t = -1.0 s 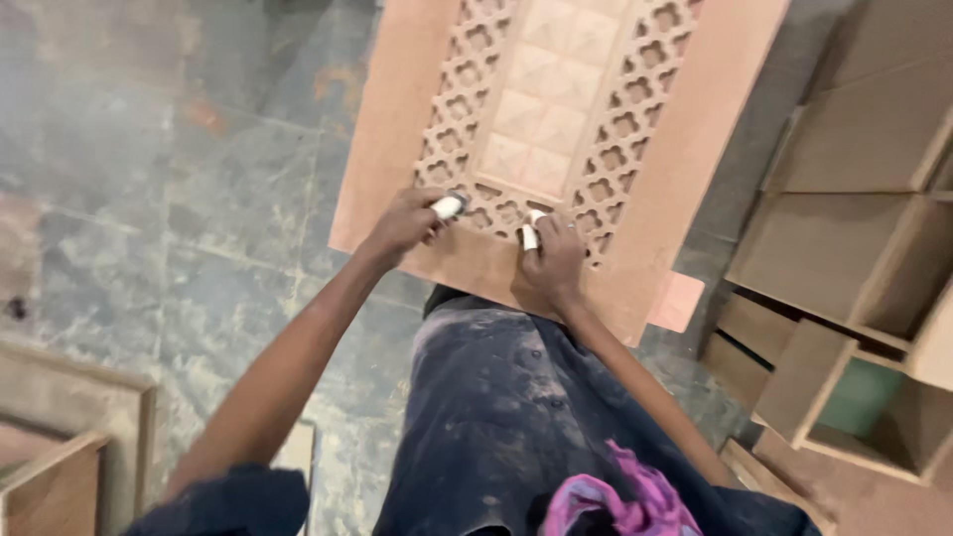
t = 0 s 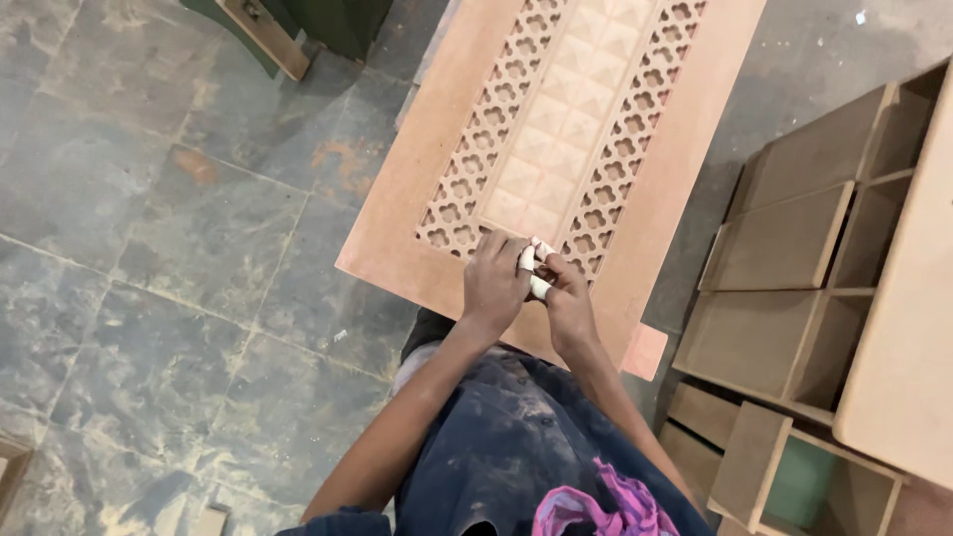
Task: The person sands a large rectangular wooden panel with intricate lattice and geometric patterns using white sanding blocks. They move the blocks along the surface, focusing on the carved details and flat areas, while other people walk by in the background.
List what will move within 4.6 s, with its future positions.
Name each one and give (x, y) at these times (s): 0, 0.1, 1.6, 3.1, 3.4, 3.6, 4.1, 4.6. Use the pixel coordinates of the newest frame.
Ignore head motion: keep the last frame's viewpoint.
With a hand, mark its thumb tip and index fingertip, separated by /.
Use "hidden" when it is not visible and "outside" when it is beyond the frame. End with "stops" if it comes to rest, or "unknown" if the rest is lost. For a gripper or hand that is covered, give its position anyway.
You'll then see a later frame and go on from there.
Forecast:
small dark sandpaper piece: hidden hidden (488, 267) (490, 295) (480, 282) (470, 274) (313, 290) (288, 269)
crumpled white tape piece: (542, 249) (543, 253) (535, 276) (528, 308) (511, 287) (502, 275) (341, 271) (313, 243)
left hand: (525, 258)/(525, 245) (526, 261)/(525, 250) (504, 268)/(514, 255) (514, 300)/(520, 294) (496, 280)/(490, 272) (479, 275)/(472, 267) (322, 276)/(318, 275) (294, 254)/(290, 254)
right hand: (530, 280)/(523, 251) (531, 282)/(521, 256) (531, 297)/(524, 274) (510, 349)/(513, 316) (510, 323)/(510, 292) (503, 317)/(497, 290) (444, 292)/(442, 297) (399, 245)/(399, 247)

